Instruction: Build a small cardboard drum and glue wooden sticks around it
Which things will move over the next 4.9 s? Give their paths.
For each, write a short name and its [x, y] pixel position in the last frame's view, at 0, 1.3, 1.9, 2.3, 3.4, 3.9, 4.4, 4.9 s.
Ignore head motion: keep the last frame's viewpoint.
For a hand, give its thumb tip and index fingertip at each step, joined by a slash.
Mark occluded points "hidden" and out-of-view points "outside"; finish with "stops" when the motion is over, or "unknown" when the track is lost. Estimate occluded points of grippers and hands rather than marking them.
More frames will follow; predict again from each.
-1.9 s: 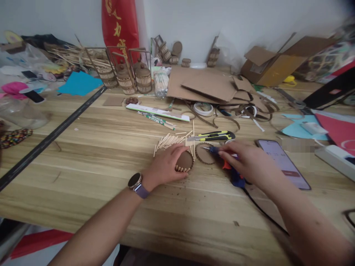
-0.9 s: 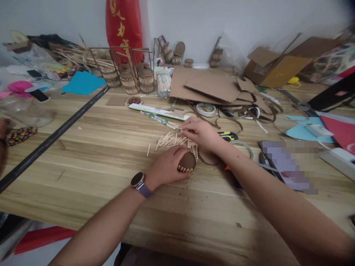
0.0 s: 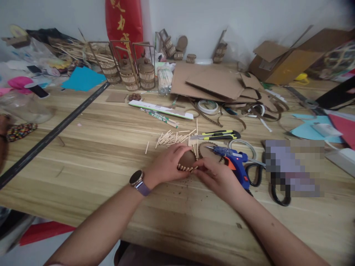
blue hot glue gun: [234, 160] [234, 160] [234, 160] [234, 160] [234, 160] [234, 160] [234, 160] [241, 153]
right hand: [197, 170]/[193, 170] [196, 168]/[191, 172] [195, 167]/[192, 171] [198, 171]/[193, 161] [201, 174]/[197, 175] unknown

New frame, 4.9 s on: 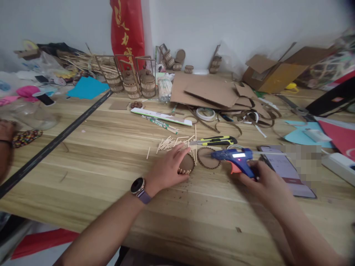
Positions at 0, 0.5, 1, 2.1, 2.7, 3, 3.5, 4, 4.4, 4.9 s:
blue hot glue gun: [237, 157] [225, 170] [223, 179] [219, 180] [220, 180] [219, 180] [234, 162] [226, 154] stops
left hand: [186, 176]/[191, 149] [184, 173]/[189, 149] [184, 172]/[190, 149] [184, 172]/[189, 149] [184, 172]/[189, 149] [184, 172]/[189, 149] [184, 173]/[190, 149] [184, 172]/[190, 150] [182, 171]/[187, 149] [180, 169]/[187, 148]
right hand: [234, 172]/[241, 170] [213, 176]/[214, 180] [213, 185]/[211, 181] [210, 183]/[209, 184] [210, 183]/[209, 183] [210, 183]/[209, 183] [223, 163]/[222, 173] [233, 162]/[231, 160] [200, 162]/[199, 161] [200, 168]/[202, 172]

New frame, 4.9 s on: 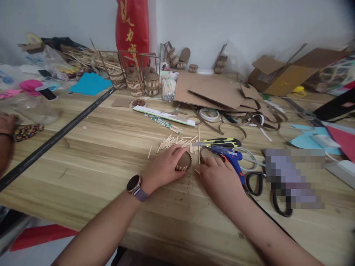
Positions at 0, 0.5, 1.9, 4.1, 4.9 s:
blue hot glue gun: [230, 157] [230, 157] [230, 157] hidden [221, 176]
short wooden stick: [197, 171] [193, 167] [189, 172] hidden hidden
right hand: [202, 170]/[204, 174] [202, 175]/[197, 174] [193, 174]/[193, 178] unknown

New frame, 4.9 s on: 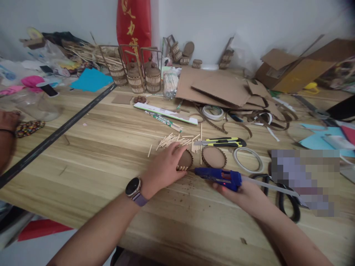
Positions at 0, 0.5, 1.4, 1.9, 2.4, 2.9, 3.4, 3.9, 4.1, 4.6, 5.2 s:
blue hot glue gun: [224, 178] [222, 179] [220, 179] [220, 179] [220, 178] [220, 178] [235, 162] stops
right hand: [215, 184]/[210, 183] [213, 183]/[209, 183] [211, 184]/[207, 183] [211, 183]/[207, 184] [211, 183]/[207, 183] [212, 181]/[209, 182] [223, 167]/[225, 174] [238, 162]/[245, 173] [226, 155]/[226, 157] [179, 140]/[178, 145] [197, 166]/[196, 165]

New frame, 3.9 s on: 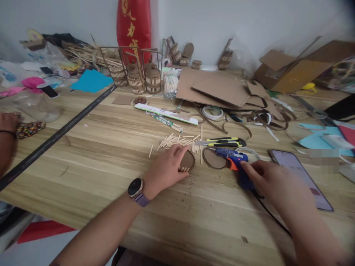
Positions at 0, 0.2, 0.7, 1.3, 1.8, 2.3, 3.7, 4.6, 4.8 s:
short wooden stick: hidden hidden hidden [198, 165] [193, 170] [190, 170] [189, 170] hidden hidden
right hand: [239, 162]/[246, 172] [227, 155]/[227, 157] [180, 141]/[179, 145] [198, 166]/[197, 165] [194, 171]/[191, 172] [194, 169]/[191, 173] [194, 169]/[190, 173] [233, 166]/[242, 171] [232, 167]/[241, 170]

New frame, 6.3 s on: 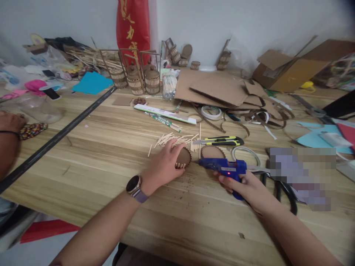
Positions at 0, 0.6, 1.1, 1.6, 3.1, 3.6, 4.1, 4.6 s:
blue hot glue gun: [227, 168] [218, 177] [216, 178] [216, 178] [234, 159] [227, 156] [233, 170] hidden
right hand: [216, 176]/[213, 175] [212, 183]/[207, 182] [210, 182]/[207, 184] [210, 182]/[206, 182] [225, 161]/[229, 173] [237, 158]/[235, 158] [188, 139]/[183, 141] [183, 135]/[179, 137]

